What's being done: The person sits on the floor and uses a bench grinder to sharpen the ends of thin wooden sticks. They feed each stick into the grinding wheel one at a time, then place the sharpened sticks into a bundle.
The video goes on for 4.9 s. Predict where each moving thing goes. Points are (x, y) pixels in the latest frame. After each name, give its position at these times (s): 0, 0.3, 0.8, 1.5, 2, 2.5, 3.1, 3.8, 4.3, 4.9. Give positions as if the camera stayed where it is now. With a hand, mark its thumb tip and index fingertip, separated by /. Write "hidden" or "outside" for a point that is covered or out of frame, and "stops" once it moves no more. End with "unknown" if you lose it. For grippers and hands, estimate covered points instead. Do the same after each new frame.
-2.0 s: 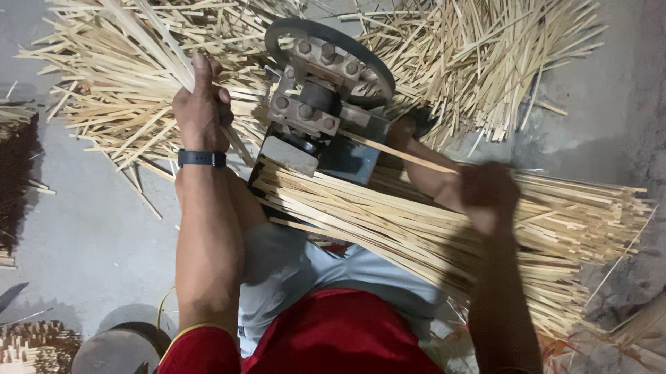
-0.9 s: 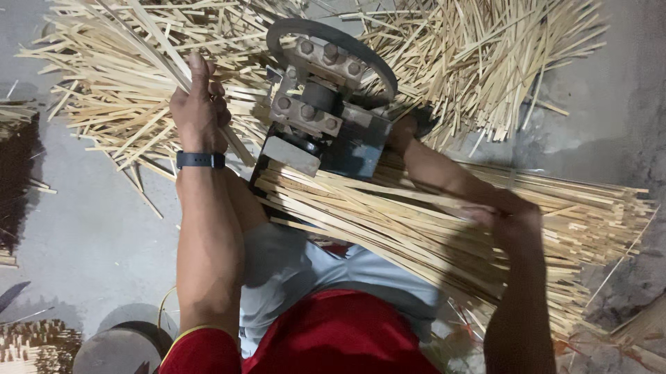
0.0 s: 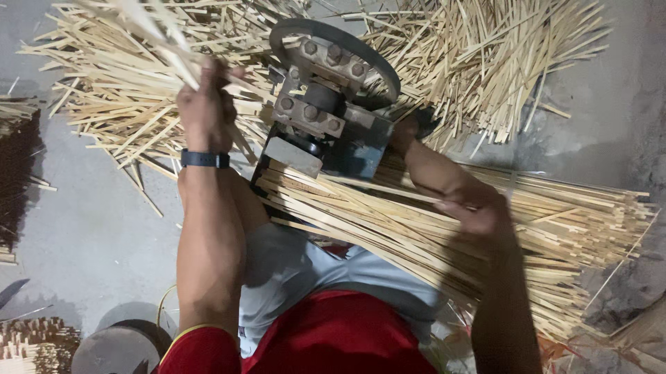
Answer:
handful of thin wooden strips: (185, 66) (146, 69) (192, 65) (150, 68) (162, 66) (173, 69) (182, 65) (189, 65) (156, 65) (185, 69)
thin wooden stick: (406, 194) (410, 160) hidden hidden hidden hidden hidden hidden hidden hidden
thin wooden stick: hidden hidden hidden (423, 169) (413, 159) hidden hidden hidden hidden hidden
thin wooden stick: hidden hidden hidden (416, 196) (413, 196) (407, 194) (412, 164) hidden hidden hidden
thin wooden stick: hidden hidden hidden hidden hidden hidden hidden (405, 204) (430, 173) (394, 159)
left hand: (201, 58)/(220, 69) (162, 60)/(190, 70) (218, 57)/(232, 73) (176, 54)/(201, 64) (186, 53)/(210, 70) (197, 55)/(217, 70) (213, 54)/(219, 74) (217, 57)/(231, 76) (177, 54)/(199, 69) (223, 64)/(227, 83)
right hand: (450, 198)/(453, 196) (458, 179)/(458, 178) (409, 211)/(411, 206) (496, 198)/(500, 196) (472, 183)/(478, 183) (447, 196)/(447, 195) (464, 182)/(467, 192) (416, 212)/(418, 210) (489, 195)/(489, 195) (428, 172)/(433, 170)

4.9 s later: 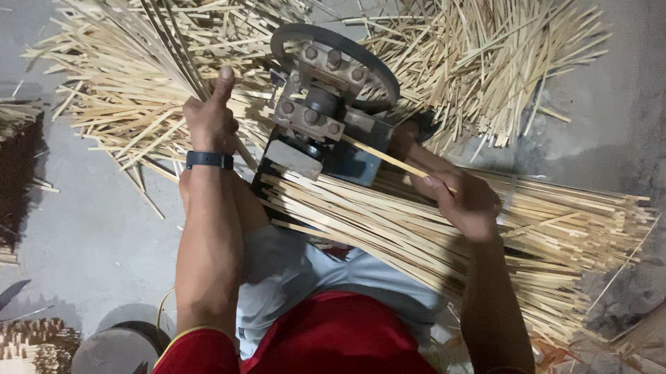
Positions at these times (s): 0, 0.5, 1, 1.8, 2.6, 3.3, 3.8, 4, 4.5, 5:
handful of thin wooden strips: (187, 73) (193, 77) (201, 77) (149, 78) (182, 64) (178, 72) (201, 73) (203, 70) (144, 74) (166, 69)
thin wooden stick: (393, 162) (389, 151) (374, 151) hidden hidden hidden hidden hidden hidden hidden
thin wooden stick: hidden hidden hidden (437, 172) (394, 149) hidden hidden hidden hidden hidden
thin wooden stick: hidden hidden hidden hidden hidden (407, 198) (388, 158) (350, 137) hidden hidden
thin wooden stick: hidden hidden hidden hidden hidden hidden hidden hidden (416, 193) (407, 163)
left hand: (224, 68)/(229, 87) (226, 71)/(236, 88) (230, 73)/(243, 92) (171, 65)/(195, 69) (198, 61)/(225, 72) (200, 66)/(214, 68) (226, 64)/(233, 78) (226, 61)/(240, 76) (160, 64)/(191, 74) (180, 59)/(209, 78)
right hand: (427, 176)/(432, 174) (430, 170)/(440, 169) (400, 172)/(401, 166) (490, 191)/(492, 191) (432, 163)/(434, 161) (445, 201)/(446, 195) (428, 175)/(430, 171) (412, 204)/(413, 195) (455, 204)/(455, 197) (448, 186)/(455, 180)

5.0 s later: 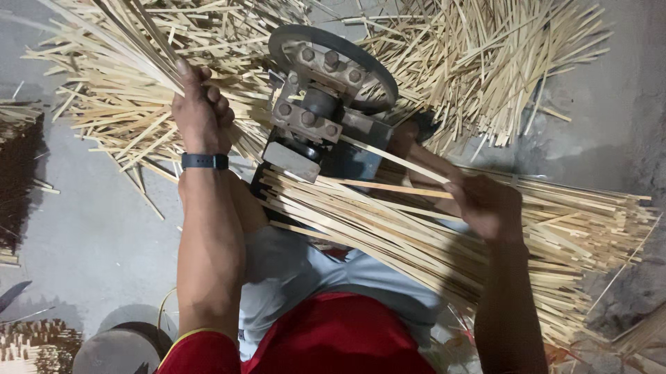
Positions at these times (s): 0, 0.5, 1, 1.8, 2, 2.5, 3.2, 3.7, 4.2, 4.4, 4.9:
handful of thin wooden strips: (164, 71) (189, 75) (195, 78) (142, 75) (143, 73) (145, 70) (160, 71) (143, 70) (279, 103) (287, 112) (173, 121)
thin wooden stick: (406, 164) (399, 164) (379, 151) (206, 90) (190, 83) hidden hidden hidden hidden hidden hidden
thin tan wooden stick: (401, 189) (378, 187) (366, 181) (435, 169) (439, 171) (402, 163) (366, 148) hidden hidden hidden hidden
left hand: (178, 61)/(207, 80) (228, 71)/(227, 91) (228, 69)/(237, 102) (180, 72)/(182, 72) (171, 59)/(185, 66) (170, 64)/(190, 58) (199, 66)/(212, 81) (187, 60)/(175, 57) (289, 176)/(296, 154) (280, 211)/(293, 193) (192, 219)/(207, 199)
right hand: (447, 187)/(454, 181) (423, 178)/(426, 170) (406, 168)/(407, 154) (498, 200)/(503, 198) (498, 197)/(505, 196) (434, 181)/(444, 180) (395, 176)/(403, 164) (397, 198)/(398, 189) (354, 119)/(360, 82) (343, 102)/(347, 87) (454, 54)/(481, 63)

